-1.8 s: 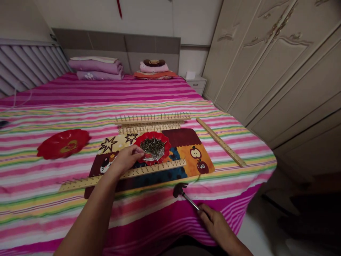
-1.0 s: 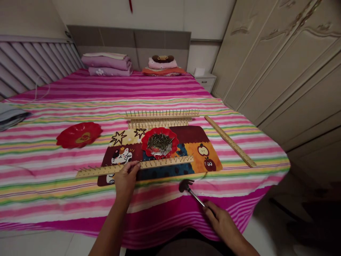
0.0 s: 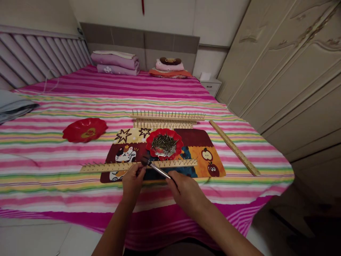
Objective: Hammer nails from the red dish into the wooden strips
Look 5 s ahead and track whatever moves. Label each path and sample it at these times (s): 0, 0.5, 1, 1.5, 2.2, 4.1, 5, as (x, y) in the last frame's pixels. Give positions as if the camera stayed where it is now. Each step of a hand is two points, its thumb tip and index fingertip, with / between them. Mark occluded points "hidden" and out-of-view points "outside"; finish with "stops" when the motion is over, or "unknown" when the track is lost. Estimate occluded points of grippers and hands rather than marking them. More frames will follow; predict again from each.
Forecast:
claw hammer with metal shaft: (159, 171) (196, 197) (200, 199) (199, 200) (199, 200) (190, 217) (204, 204)
wooden strip with holes, partly nailed: (140, 166) (140, 166) (140, 166) (140, 166) (140, 166) (159, 164) (182, 163)
left hand: (144, 167)/(145, 167) (145, 162)/(144, 160) (159, 150)/(159, 153) (149, 155)/(146, 156) (140, 164)/(138, 163) (110, 172)/(111, 173) (157, 152)/(157, 151)
right hand: (169, 179)/(168, 182) (206, 209)/(201, 207) (209, 210)/(207, 216) (208, 211)/(207, 215) (208, 212)/(206, 215) (202, 230)/(199, 236) (212, 216)/(214, 225)

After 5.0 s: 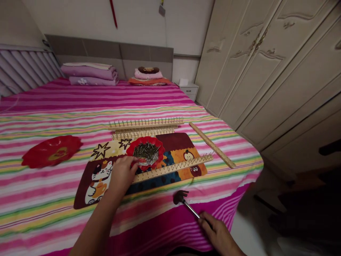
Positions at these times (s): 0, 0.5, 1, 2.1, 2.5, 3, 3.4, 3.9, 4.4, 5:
claw hammer with metal shaft: (190, 207) (189, 206) (188, 206) (189, 207) (189, 206) (190, 207) (189, 190) (184, 183) (187, 203) (188, 203)
left hand: (137, 163)/(138, 162) (140, 162)/(141, 165) (143, 166)/(142, 167) (160, 177)/(160, 179) (164, 168)/(164, 168) (166, 169)/(165, 169) (164, 172)/(166, 171) (164, 173)/(167, 172) (142, 162)/(144, 162) (142, 158)/(142, 161)
right hand: (198, 218)/(201, 227) (197, 216)/(200, 225) (197, 216)/(200, 226) (198, 215)/(200, 225) (198, 216)/(200, 225) (198, 216)/(201, 226) (198, 204)/(195, 205) (194, 195)/(190, 193) (196, 214)/(195, 220) (195, 212)/(197, 220)

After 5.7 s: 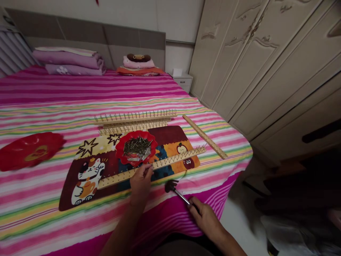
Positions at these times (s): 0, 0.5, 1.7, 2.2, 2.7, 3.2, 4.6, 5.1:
claw hammer with metal shaft: (181, 196) (181, 197) (180, 197) (180, 197) (180, 198) (180, 198) (169, 179) (181, 197)
left hand: (152, 167)/(152, 166) (152, 168)/(153, 167) (131, 157)/(133, 157) (129, 157)/(129, 160) (141, 170)/(142, 165) (147, 169)/(147, 166) (148, 170)/(152, 170) (129, 157)/(132, 157)
right hand: (189, 204)/(190, 210) (189, 205)/(189, 212) (188, 206)/(188, 213) (188, 206)/(189, 212) (188, 205)/(189, 212) (189, 206)/(188, 211) (178, 189)/(175, 189) (189, 206)/(188, 212)

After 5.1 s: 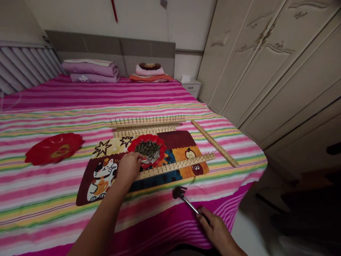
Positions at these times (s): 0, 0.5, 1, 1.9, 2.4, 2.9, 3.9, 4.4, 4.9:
claw hammer with metal shaft: (189, 203) (188, 202) (188, 203) (187, 203) (188, 204) (179, 186) (186, 203) stops
left hand: (140, 159)/(142, 159) (139, 157)/(139, 161) (140, 158)/(141, 162) (152, 171)/(151, 171) (152, 172)/(152, 171) (154, 174)/(155, 173) (142, 159)/(143, 160) (141, 159)/(141, 161) (141, 177)/(143, 174)
right hand: (197, 213)/(196, 220) (197, 212)/(196, 219) (196, 213)/(195, 218) (197, 213)/(196, 218) (196, 213)/(196, 218) (187, 199)/(184, 199) (194, 212)/(194, 219) stops

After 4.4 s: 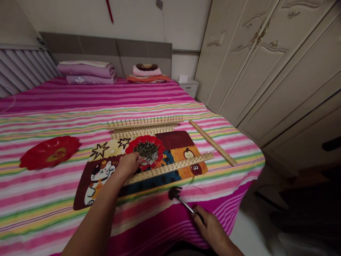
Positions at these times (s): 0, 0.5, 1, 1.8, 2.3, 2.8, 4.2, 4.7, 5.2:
claw hammer with metal shaft: (184, 203) (184, 203) (185, 204) (178, 191) (168, 188) (185, 203) stops
left hand: (139, 160)/(140, 162) (139, 179)/(142, 176) (145, 176)/(144, 174) (148, 176)/(149, 175) (148, 177)/(150, 176) (139, 161)/(142, 161) (142, 179)/(141, 176) (137, 178)/(136, 176) (140, 177)/(140, 176)
right hand: (193, 212)/(194, 219) (192, 213)/(193, 219) (192, 213)/(192, 218) (187, 204)/(184, 206) (179, 198)/(177, 201) (194, 213)/(195, 220) stops

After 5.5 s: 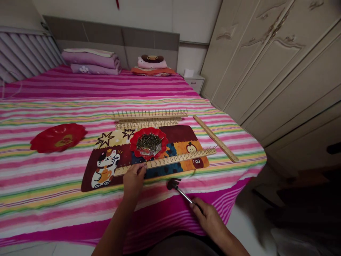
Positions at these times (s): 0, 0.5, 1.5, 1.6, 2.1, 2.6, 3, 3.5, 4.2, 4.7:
claw hammer with metal shaft: (183, 194) (162, 171) (185, 193) (185, 193) (184, 194) (185, 194) (185, 195) (185, 195) (185, 194) (180, 194)
left hand: (146, 166)/(147, 165) (145, 167)/(147, 167) (144, 151)/(144, 153) (143, 151)/(144, 153) (145, 152)/(145, 154) (142, 146)/(142, 148) (133, 165)/(135, 161) (138, 171)/(136, 167) (139, 166)/(139, 164) (141, 167)/(142, 167)
right hand: (191, 202)/(191, 210) (170, 180)/(170, 184) (193, 202)/(194, 209) (193, 202)/(194, 209) (193, 202)/(192, 208) (193, 202)/(192, 208) (192, 203)/(191, 208) (192, 203)/(192, 209) (192, 204)/(192, 208) (188, 204)/(188, 212)

